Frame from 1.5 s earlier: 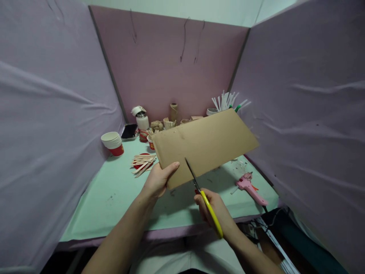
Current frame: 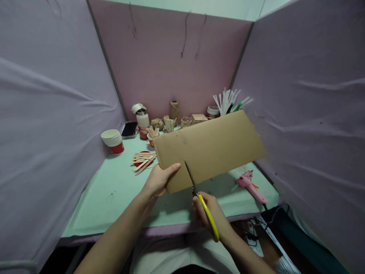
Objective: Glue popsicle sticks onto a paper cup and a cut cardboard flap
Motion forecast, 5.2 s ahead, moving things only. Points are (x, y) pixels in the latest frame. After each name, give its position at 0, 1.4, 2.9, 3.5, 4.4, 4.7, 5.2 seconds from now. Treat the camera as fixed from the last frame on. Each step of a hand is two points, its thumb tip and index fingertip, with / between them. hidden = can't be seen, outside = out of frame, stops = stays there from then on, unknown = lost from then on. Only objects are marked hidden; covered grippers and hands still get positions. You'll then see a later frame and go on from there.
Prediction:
large brown cardboard sheet: (209, 149) (205, 145) (177, 119) (187, 120) (188, 122) (184, 118) (180, 125)
yellow and red handled scissors: (199, 196) (203, 197) (217, 194) (200, 189) (203, 194) (204, 196) (203, 202)
left hand: (182, 164)/(179, 156) (171, 156)/(169, 149) (173, 157)/(170, 153) (183, 161)/(180, 155) (186, 166)/(181, 161) (185, 167)/(181, 162) (185, 163)/(181, 158)
right hand: (190, 195)/(196, 207) (193, 203)/(201, 206) (208, 199)/(206, 197) (188, 195)/(190, 194) (192, 192)/(200, 204) (192, 196)/(204, 206) (192, 203)/(200, 210)

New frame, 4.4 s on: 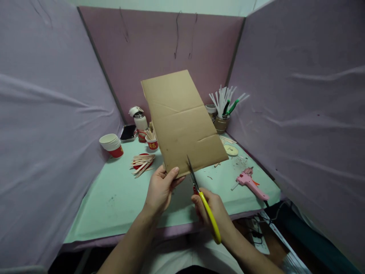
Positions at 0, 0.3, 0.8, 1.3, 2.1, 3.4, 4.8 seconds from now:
large brown cardboard sheet: (181, 123) (177, 119) (174, 126) (179, 132) (180, 137) (181, 140) (187, 146)
yellow and red handled scissors: (200, 194) (201, 196) (201, 203) (205, 206) (201, 206) (204, 211) (206, 214)
left hand: (181, 167)/(177, 162) (180, 168)/(177, 163) (180, 164)/(177, 159) (184, 169)/(182, 165) (182, 169)/(180, 165) (182, 170)/(182, 167) (185, 173)/(185, 169)
right hand: (189, 193)/(198, 205) (189, 197)/(202, 207) (190, 204)/(199, 210) (194, 204)/(205, 214) (196, 228)/(197, 216) (196, 216)/(208, 229) (195, 214)/(206, 229)

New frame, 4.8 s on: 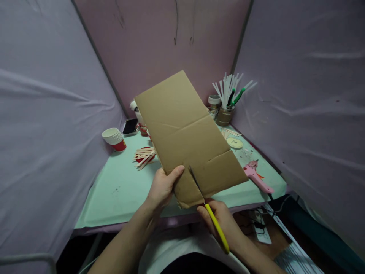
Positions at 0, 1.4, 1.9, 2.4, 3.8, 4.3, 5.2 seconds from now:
large brown cardboard sheet: (186, 139) (170, 127) (173, 131) (174, 140) (140, 129) (143, 130) (147, 133)
yellow and red handled scissors: (206, 205) (249, 169) (236, 169) (252, 145) (194, 171) (195, 170) (198, 169)
left hand: (185, 165)/(185, 161) (165, 145)/(165, 142) (174, 150)/(172, 146) (179, 163)/(179, 157) (172, 141)/(166, 136) (175, 142)/(168, 137) (178, 146)/(167, 140)
right hand: (195, 205)/(206, 220) (225, 169)/(233, 171) (214, 168)/(222, 169) (223, 149)/(223, 139) (188, 177)/(183, 175) (187, 170)/(187, 180) (191, 165)/(190, 180)

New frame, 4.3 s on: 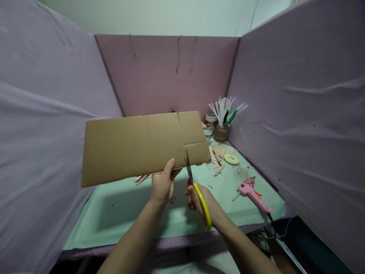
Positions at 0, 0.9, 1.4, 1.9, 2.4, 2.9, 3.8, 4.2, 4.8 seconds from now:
large brown cardboard sheet: (147, 146) (150, 149) (154, 156) (157, 154) (160, 158) (162, 159) (167, 160) (163, 168) (162, 173)
yellow and red handled scissors: (194, 186) (197, 185) (196, 186) (196, 186) (200, 187) (201, 190) (203, 189) (204, 189) (205, 194)
small cardboard corner piece: hidden hidden (200, 161) (201, 161) (207, 168) (210, 171) (212, 176) (212, 177) (212, 183)
left hand: (175, 158)/(169, 153) (178, 162)/(168, 155) (177, 166)/(172, 164) (177, 167)/(173, 166) (182, 171)/(179, 170) (183, 173)/(179, 171) (166, 176)/(166, 173) (167, 185)/(164, 178) (167, 190)/(164, 183)
right hand: (187, 186)/(186, 196) (190, 181)/(189, 197) (188, 181)/(188, 198) (188, 183)/(191, 199) (193, 179)/(192, 198) (194, 183)/(192, 200) (197, 181)/(196, 201) (199, 180)/(197, 205) (198, 187)/(198, 217)

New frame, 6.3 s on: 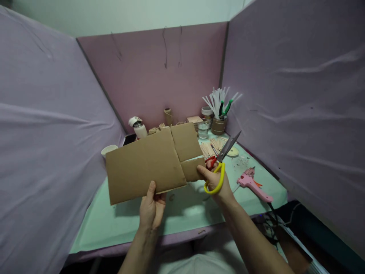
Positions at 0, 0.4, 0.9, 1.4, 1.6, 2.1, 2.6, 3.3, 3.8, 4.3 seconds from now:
large brown cardboard sheet: (151, 164) (159, 162) (159, 169) (160, 180) (155, 178) (153, 176) (153, 178) (156, 183) (158, 184) (159, 186)
yellow and red handled scissors: (218, 163) (214, 175) (228, 169) (219, 189) (219, 192) (233, 215) (219, 204) (211, 203) (213, 203) (219, 208)
cut cardboard flap: (186, 142) (193, 143) (194, 146) (190, 157) (193, 158) (184, 157) (187, 164) (194, 172) (195, 174) (197, 179)
small cardboard corner piece: (193, 170) (193, 180) (200, 175) (191, 190) (191, 191) (182, 191) (181, 197) (188, 204) (190, 207) (192, 210)
left hand: (154, 181)/(149, 173) (155, 184)/(152, 173) (161, 187)/(158, 179) (179, 196)/(171, 182) (181, 197)/(169, 182) (177, 186)/(176, 177) (176, 193)/(173, 183) (181, 199)/(177, 190) (184, 202)/(180, 189) (187, 206)/(183, 191)
right hand: (198, 165)/(209, 168) (196, 176)/(204, 178) (207, 169)/(217, 172) (196, 187)/(208, 191) (194, 190)/(206, 194) (225, 228)/(234, 224) (214, 216)/(223, 211) (204, 213)/(218, 212) (206, 215)/(222, 215) (215, 220)/(233, 220)

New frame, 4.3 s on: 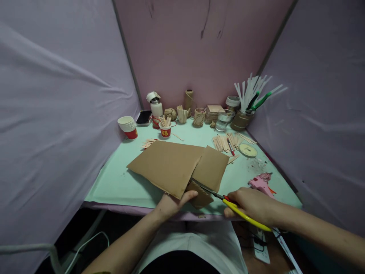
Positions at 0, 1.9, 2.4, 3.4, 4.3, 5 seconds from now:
large brown cardboard sheet: (170, 165) (168, 161) (194, 155) (206, 118) (178, 162) (195, 169)
yellow and red handled scissors: (227, 201) (290, 214) (256, 176) (246, 156) (209, 174) (228, 169)
cut cardboard flap: (211, 168) (219, 176) (201, 227) (188, 193) (189, 230) (185, 169)
small cardboard corner piece: (200, 196) hidden hidden (170, 172) hidden hidden
left hand: (196, 190)/(192, 175) (189, 194)/(202, 191) (168, 199)/(183, 185) (169, 182)/(171, 175) (179, 222)/(186, 211) (183, 161)/(180, 155)
right hand: (221, 211)/(238, 215) (258, 213)/(273, 220) (242, 185)/(244, 183) (228, 153)/(243, 158) (192, 180)/(202, 181) (217, 172)/(227, 179)

